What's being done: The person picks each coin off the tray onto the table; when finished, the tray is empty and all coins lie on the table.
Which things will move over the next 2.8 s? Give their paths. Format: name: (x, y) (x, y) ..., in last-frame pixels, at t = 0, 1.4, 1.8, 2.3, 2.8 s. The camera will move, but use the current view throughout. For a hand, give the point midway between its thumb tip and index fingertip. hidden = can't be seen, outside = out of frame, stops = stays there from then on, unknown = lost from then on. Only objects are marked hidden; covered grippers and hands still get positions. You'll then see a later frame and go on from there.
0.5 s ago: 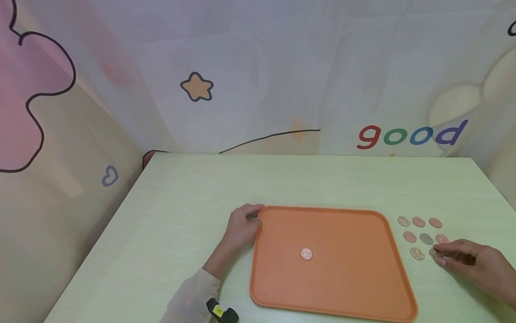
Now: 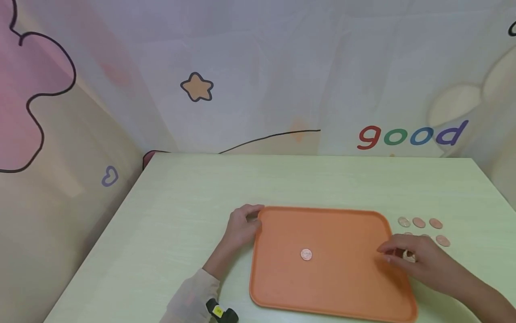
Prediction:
shiny copper coin: (306, 255) (308, 256) (314, 253) (385, 244) hidden
right hand: (376, 250) (305, 254) (310, 251) (377, 238) unknown

